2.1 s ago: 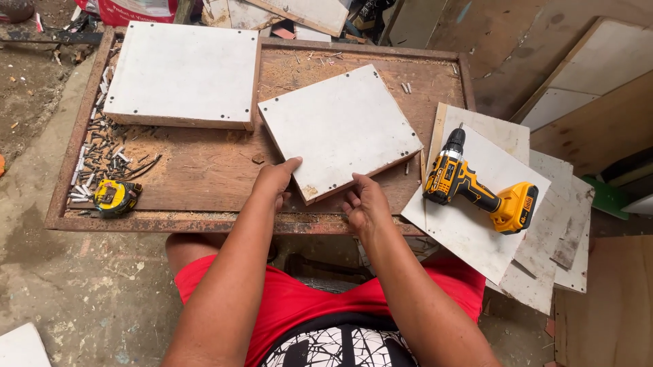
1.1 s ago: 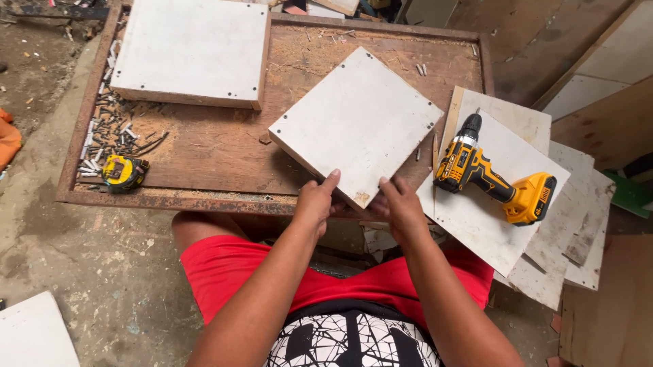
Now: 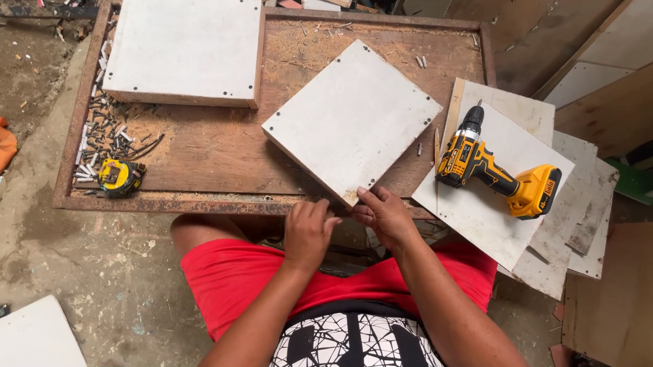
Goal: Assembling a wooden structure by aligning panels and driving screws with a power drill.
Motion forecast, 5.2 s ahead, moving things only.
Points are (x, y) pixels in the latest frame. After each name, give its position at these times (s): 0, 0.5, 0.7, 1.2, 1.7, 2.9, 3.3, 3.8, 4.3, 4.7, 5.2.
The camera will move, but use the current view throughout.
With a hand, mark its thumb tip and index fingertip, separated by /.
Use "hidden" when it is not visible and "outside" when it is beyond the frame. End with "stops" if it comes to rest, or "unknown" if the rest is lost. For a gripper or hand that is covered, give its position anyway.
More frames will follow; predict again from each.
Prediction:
left hand: (335, 222)/(326, 206) (337, 229)/(327, 216) (337, 225)/(331, 216) (341, 224)/(335, 216) (336, 173)/(323, 187) (334, 180)/(319, 195) (331, 190)/(330, 204) (354, 221)/(326, 194) (358, 207)/(339, 173) stops
right hand: (361, 190)/(361, 192) (358, 187)/(360, 189) (357, 189)/(360, 191) (360, 189)/(365, 191) (359, 188)/(367, 190) (355, 193)/(387, 184) (382, 172)/(386, 168) (401, 117)/(418, 101) (398, 109)/(416, 94) (396, 109)/(416, 93) (362, 206)/(349, 178)

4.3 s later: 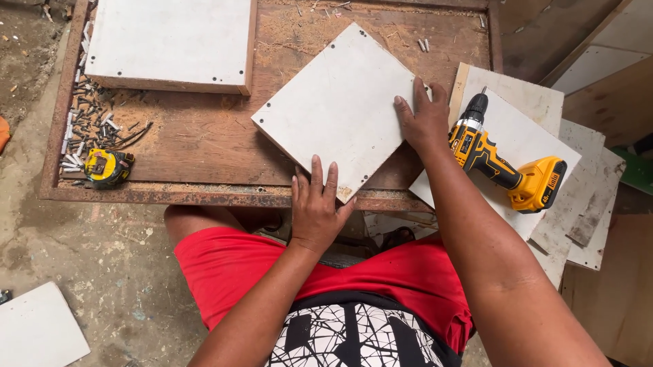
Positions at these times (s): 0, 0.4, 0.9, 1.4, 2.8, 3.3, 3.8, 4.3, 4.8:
left hand: (354, 199)/(334, 164) (353, 200)/(335, 165) (354, 200)/(335, 166) (352, 200)/(335, 166) (353, 199)/(335, 167) (342, 206)/(334, 172) (338, 205)/(334, 174) (119, 132)/(121, 122) (121, 133)/(123, 128)
right hand: (398, 95)/(417, 79) (396, 95)/(417, 78) (358, 198)/(344, 169) (356, 198)/(344, 179) (357, 197)/(342, 181) (355, 199)/(343, 189) (356, 216)/(336, 199) (415, 240)/(410, 223) (487, 172)/(504, 135)

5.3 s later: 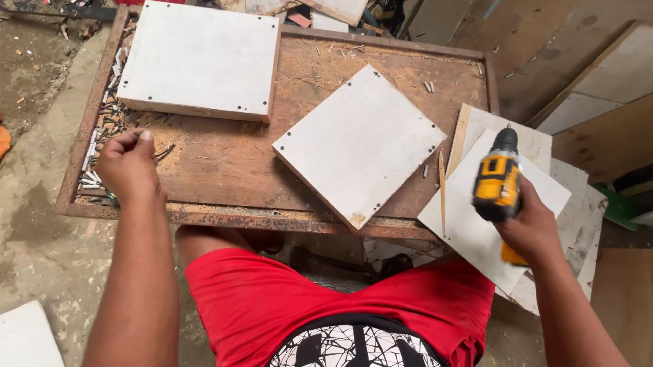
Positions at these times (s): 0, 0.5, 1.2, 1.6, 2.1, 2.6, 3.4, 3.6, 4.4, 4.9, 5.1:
yellow and black cordless drill: (502, 194) (438, 290) (426, 296) (490, 256) (454, 194) (414, 192) (409, 193) (405, 193) (396, 199) (395, 194) (397, 194)
small dark screw: hidden hidden (349, 221) (367, 190) (345, 197) hidden hidden hidden hidden hidden hidden
left hand: (154, 137)/(146, 134) (331, 198)/(333, 198) (343, 214)/(344, 218) (365, 190)/(367, 186) (351, 196)/(354, 193) (345, 210)/(348, 210) (348, 214)/(347, 213) (349, 215)/(347, 214) (341, 225)/(344, 211) (342, 223)/(349, 213) (342, 225)/(347, 215)
right hand: (494, 214)/(507, 182) (410, 297)/(414, 278) (401, 302)/(402, 290) (464, 272)/(458, 258) (428, 218)/(413, 197) (409, 219)/(407, 205) (404, 221)/(402, 207) (400, 220)/(400, 207) (400, 226)/(396, 220) (402, 222)/(399, 219) (403, 223)/(402, 220)

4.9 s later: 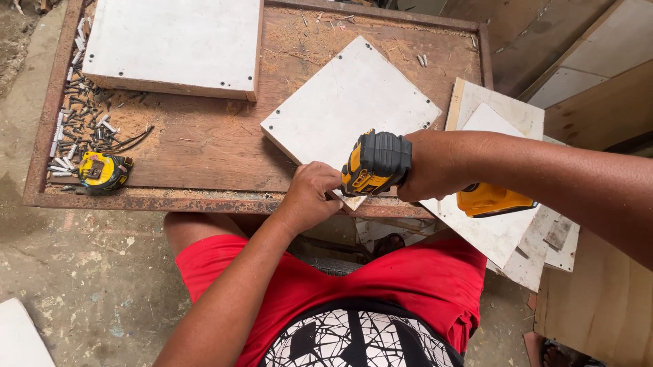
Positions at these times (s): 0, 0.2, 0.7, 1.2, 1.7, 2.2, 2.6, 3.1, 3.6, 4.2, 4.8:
yellow and black cordless drill: (398, 168) (400, 168) (396, 170) (392, 166) (390, 163) (389, 163) (388, 162) (388, 162) (387, 160) (385, 161) (386, 166)
left hand: (339, 202)/(346, 191) (339, 204)/(344, 194) (329, 204)/(343, 186) (414, 195)/(379, 145) (406, 178)/(376, 140) (405, 178)/(375, 143) (405, 178)/(375, 143) (406, 177)/(376, 143) (406, 175)/(377, 143) (404, 174)/(373, 143) (403, 180)/(372, 148)
right hand: (406, 197)/(402, 194) (407, 198)/(405, 195) (405, 198)/(403, 197) (401, 197)/(394, 192) (397, 196)/(388, 186) (401, 195)/(390, 186) (403, 196)/(393, 187) (400, 195)/(391, 186) (396, 192)/(390, 186) (399, 196)/(392, 188) (398, 203)/(387, 191)

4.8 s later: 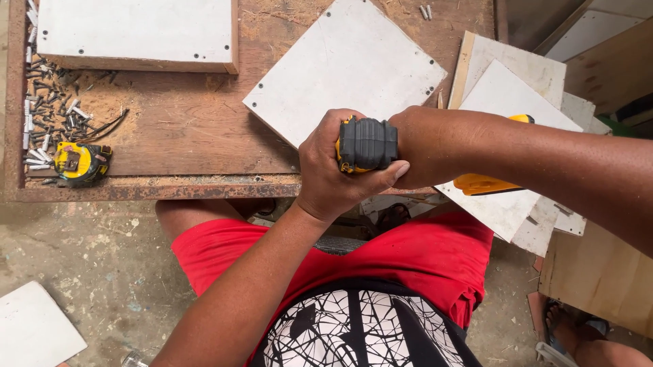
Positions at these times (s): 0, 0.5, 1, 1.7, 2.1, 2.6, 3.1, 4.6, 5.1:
yellow and black cordless drill: (377, 147) (377, 146) (376, 146) (374, 150) (373, 151) (374, 147) (375, 145) (497, 128) (496, 126)
left hand: (396, 164)/(359, 129) (397, 165)/(360, 130) (397, 165)/(359, 131) (394, 167)/(357, 132) (394, 166)/(356, 132) (396, 164)/(359, 131) (312, 161)/(327, 143) (352, 182)/(333, 191) (335, 176)/(333, 191)
right hand: (393, 187)/(381, 173) (388, 189)/(380, 172) (390, 188)/(381, 172) (391, 186)/(383, 172) (394, 181)/(387, 172) (395, 180)/(386, 172) (402, 179)/(393, 165) (478, 146)/(512, 114) (478, 146)/(512, 114)

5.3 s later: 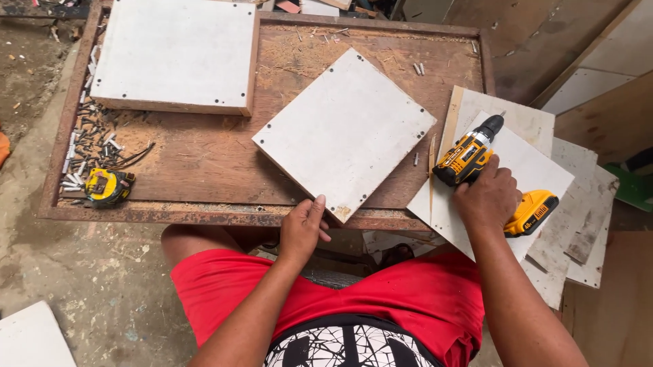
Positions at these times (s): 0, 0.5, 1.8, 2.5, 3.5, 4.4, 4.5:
white-topped wooden box panel: (345, 134) (345, 132) (344, 133) (343, 132) (344, 109) (338, 120) (338, 120)
yellow and black cordless drill: (483, 168) (485, 169) (501, 186) stops
left hand: (324, 201)/(325, 219) (336, 212)/(326, 220) (336, 210)/(323, 220) (336, 210)/(324, 219) (263, 131)/(258, 166) (268, 151)/(265, 174) (252, 152)/(266, 173)
right hand: (468, 186)/(497, 158) (469, 186)/(498, 158) (419, 130)/(422, 131) (426, 131)/(425, 128) (430, 78)/(434, 62) (420, 84)/(427, 73) (431, 80)/(429, 75)

